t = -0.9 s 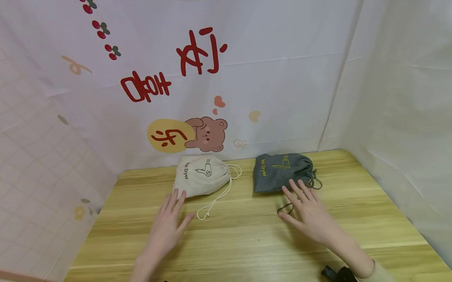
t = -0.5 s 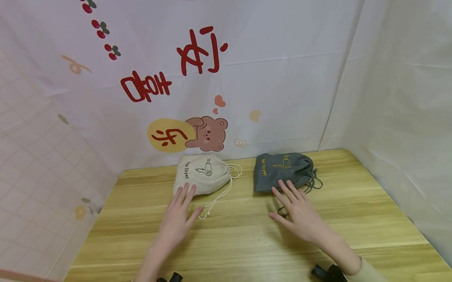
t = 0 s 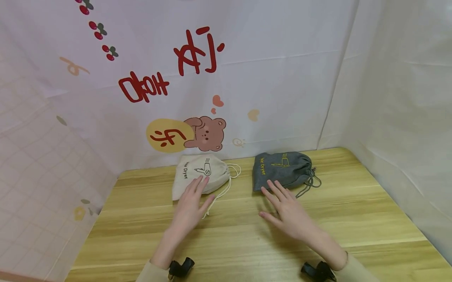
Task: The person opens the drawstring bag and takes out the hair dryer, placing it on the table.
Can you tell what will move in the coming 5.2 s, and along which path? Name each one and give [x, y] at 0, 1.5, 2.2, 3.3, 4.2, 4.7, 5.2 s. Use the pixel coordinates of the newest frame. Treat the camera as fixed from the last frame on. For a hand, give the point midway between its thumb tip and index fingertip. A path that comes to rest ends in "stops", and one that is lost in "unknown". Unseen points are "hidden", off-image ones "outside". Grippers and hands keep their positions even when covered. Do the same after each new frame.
beige drawstring bag: [200, 173] [199, 175] [197, 176] [196, 177] [202, 181] [205, 183] [207, 184]
left hand: [211, 188] [230, 174] [224, 183] [222, 191] [224, 203] [226, 206] [229, 208]
right hand: [262, 201] [242, 193] [238, 190] [234, 190] [230, 199] [231, 206] [233, 209]

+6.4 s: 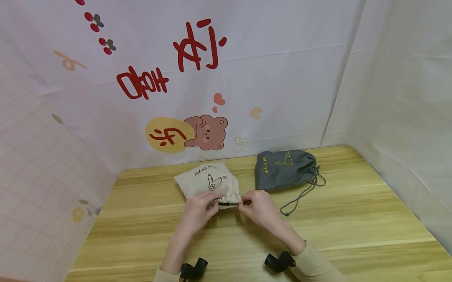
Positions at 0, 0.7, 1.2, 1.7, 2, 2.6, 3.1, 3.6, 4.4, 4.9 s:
left hand: [220, 202] [222, 200] [219, 202] [219, 199] [218, 199] [205, 193] [207, 195] [202, 194] [199, 193] [195, 193]

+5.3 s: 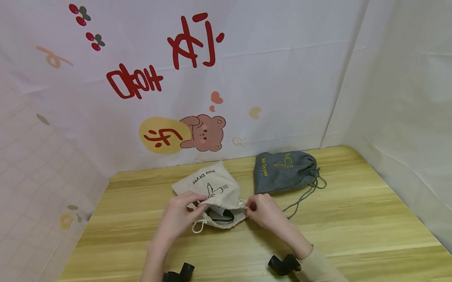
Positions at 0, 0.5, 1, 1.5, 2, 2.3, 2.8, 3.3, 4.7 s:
left hand: [208, 204] [219, 207] [224, 208] [222, 210] [219, 207] [211, 199] [214, 203] [207, 196] [212, 199]
right hand: [248, 212] [253, 210] [252, 212] [246, 220] [246, 226] [237, 219] [233, 213] [227, 213] [226, 213]

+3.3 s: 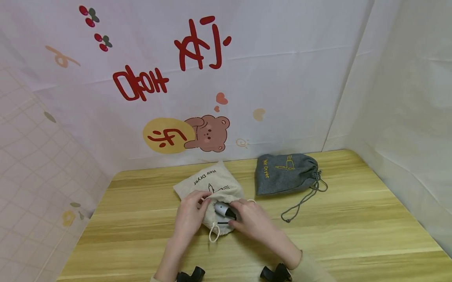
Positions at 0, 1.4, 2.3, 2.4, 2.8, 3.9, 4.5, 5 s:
beige drawstring bag: [212, 193] [213, 192] [213, 193] [213, 194] [213, 194] [217, 197] [218, 199] [219, 201]
white hair dryer with black cord: [223, 209] [223, 209] [224, 210] [225, 212] [225, 211] [232, 202] [236, 205] [239, 207]
left hand: [211, 197] [216, 200] [216, 199] [217, 199] [220, 199] [227, 188] [241, 189] [246, 188]
right hand: [230, 215] [229, 215] [233, 218] [231, 220] [226, 215] [224, 218] [228, 224] [228, 228]

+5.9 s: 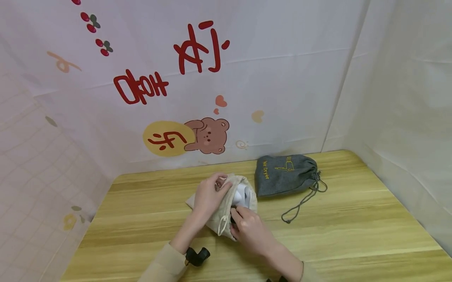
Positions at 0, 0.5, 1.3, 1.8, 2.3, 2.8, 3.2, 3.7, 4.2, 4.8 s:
beige drawstring bag: [222, 204] [224, 198] [225, 199] [228, 197] [229, 197] [228, 198] [230, 200] [228, 199] [226, 197] [225, 196]
white hair dryer with black cord: [239, 201] [245, 202] [249, 206] [245, 207] [244, 207] [244, 212] [242, 223] [242, 221] [245, 215] [246, 212]
left hand: [231, 181] [227, 201] [227, 211] [223, 204] [222, 205] [224, 207] [227, 207] [225, 206] [226, 203] [226, 201]
right hand: [232, 220] [238, 223] [240, 228] [239, 220] [237, 219] [236, 227] [239, 235] [250, 219] [252, 208] [248, 204]

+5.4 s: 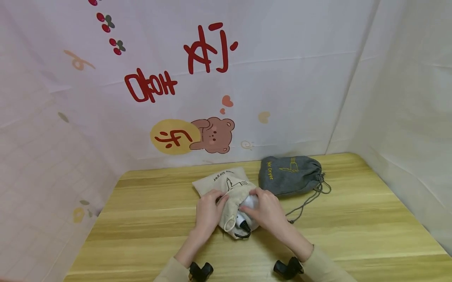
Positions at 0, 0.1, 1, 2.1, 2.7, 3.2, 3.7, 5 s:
left hand: [229, 197] [228, 196] [226, 196] [218, 198] [221, 201] [221, 199] [220, 196] [217, 195]

